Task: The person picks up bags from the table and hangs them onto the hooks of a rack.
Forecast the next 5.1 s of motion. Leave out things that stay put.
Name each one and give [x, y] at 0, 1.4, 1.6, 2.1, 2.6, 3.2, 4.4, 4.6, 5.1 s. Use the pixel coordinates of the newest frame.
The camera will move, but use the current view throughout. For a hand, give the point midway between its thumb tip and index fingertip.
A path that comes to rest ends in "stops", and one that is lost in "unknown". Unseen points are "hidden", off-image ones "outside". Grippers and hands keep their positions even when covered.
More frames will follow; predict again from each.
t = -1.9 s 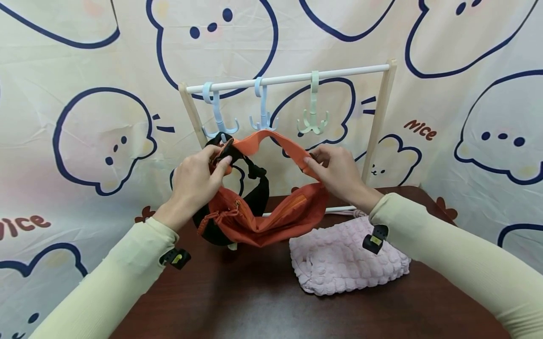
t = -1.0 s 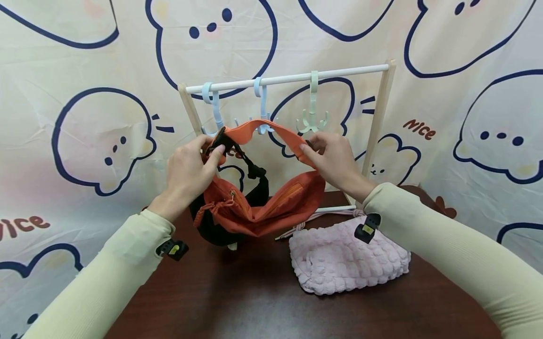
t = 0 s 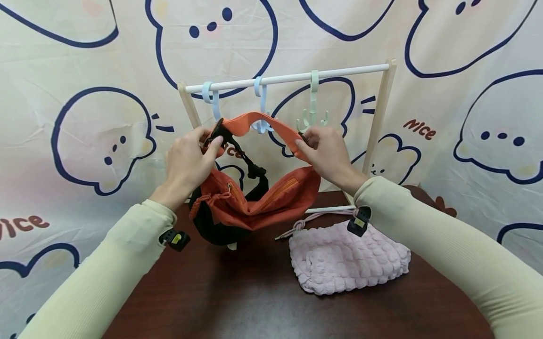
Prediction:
orange waist bag: [260, 205] [261, 207] [261, 208] [262, 211] [262, 212] [263, 214] [266, 215] stops
left hand: [212, 136] [217, 144] [218, 145] [221, 149] [224, 154] [229, 158] [236, 162] [237, 162] [242, 165]
right hand: [291, 142] [289, 147] [289, 149] [289, 153] [289, 157] [288, 158] [284, 162] stops

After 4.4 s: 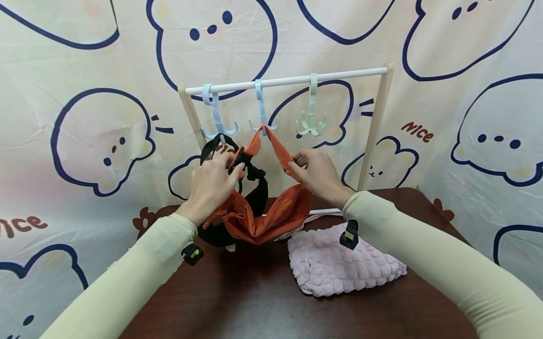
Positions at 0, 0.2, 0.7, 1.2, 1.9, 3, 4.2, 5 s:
orange waist bag: [265, 217] [266, 217] [268, 217] [271, 216] [273, 214] [276, 211] [275, 198] [274, 196]
left hand: [236, 163] [236, 164] [241, 166] [245, 167] [249, 169] [249, 169] [246, 171] [246, 173]

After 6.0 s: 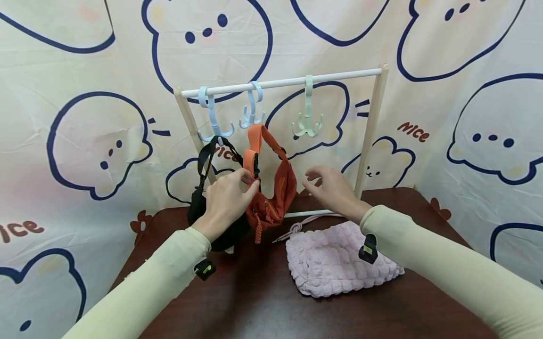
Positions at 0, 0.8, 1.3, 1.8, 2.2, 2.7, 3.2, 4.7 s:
left hand: [250, 181] [263, 189] [270, 196] [279, 202] [283, 213] [287, 218] [291, 223] [295, 232]
right hand: [298, 179] [311, 191] [316, 197] [323, 201] [327, 207] [329, 214] [332, 211] [346, 216]

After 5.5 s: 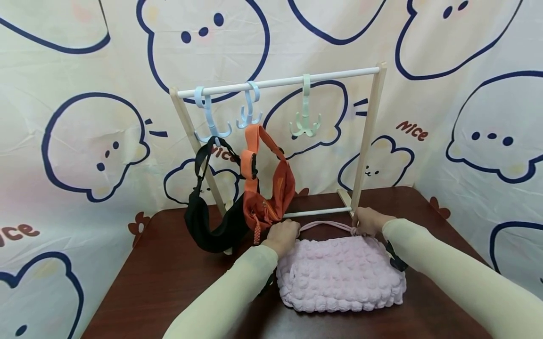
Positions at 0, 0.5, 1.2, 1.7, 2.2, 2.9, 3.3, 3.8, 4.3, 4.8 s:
pink puffy handbag: [340, 273] [340, 282] [341, 289] [342, 290] [343, 293] [343, 296] stops
left hand: [292, 237] [288, 241] [286, 246] [286, 246] [287, 249] [287, 252] [287, 254] [286, 257] stops
right hand: [349, 232] [352, 240] [353, 245] [351, 246] [353, 248] stops

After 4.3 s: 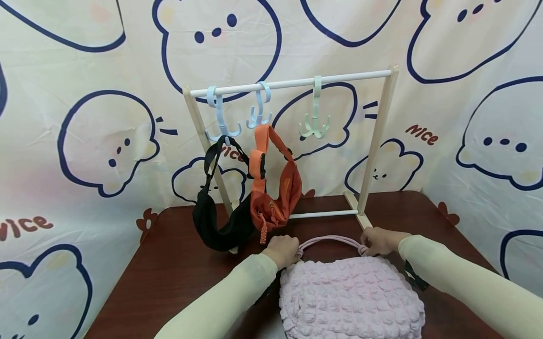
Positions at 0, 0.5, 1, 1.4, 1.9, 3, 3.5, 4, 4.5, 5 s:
pink puffy handbag: [351, 300] [351, 300] [351, 300] [351, 299] [351, 298] [351, 294] [352, 294] [351, 294] [351, 292] [351, 290]
left hand: [291, 258] [290, 259] [291, 260] [293, 259] [296, 256] [295, 252] [297, 250] [296, 248] [295, 247] [295, 244]
right hand: [360, 255] [360, 255] [359, 254] [358, 254] [358, 251] [359, 245] [361, 244] [362, 242] [361, 239] [361, 236]

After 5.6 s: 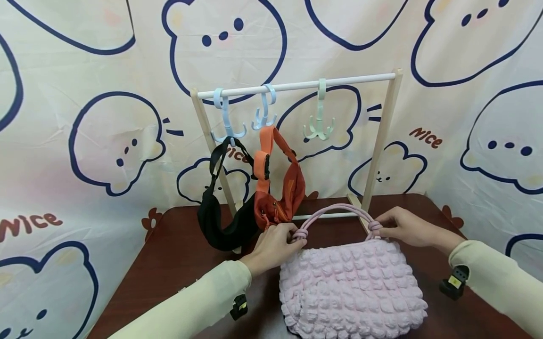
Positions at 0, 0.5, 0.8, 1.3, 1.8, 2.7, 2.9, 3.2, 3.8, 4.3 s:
pink puffy handbag: [351, 289] [351, 287] [350, 284] [348, 280] [346, 276] [346, 275] [345, 275] [344, 270] [342, 266] [340, 259]
left hand: [297, 240] [297, 237] [298, 234] [298, 229] [297, 227] [297, 226] [297, 226] [296, 224] [295, 219] [294, 216]
right hand: [367, 233] [366, 229] [367, 227] [366, 223] [366, 220] [367, 220] [367, 219] [366, 218] [366, 213] [366, 211]

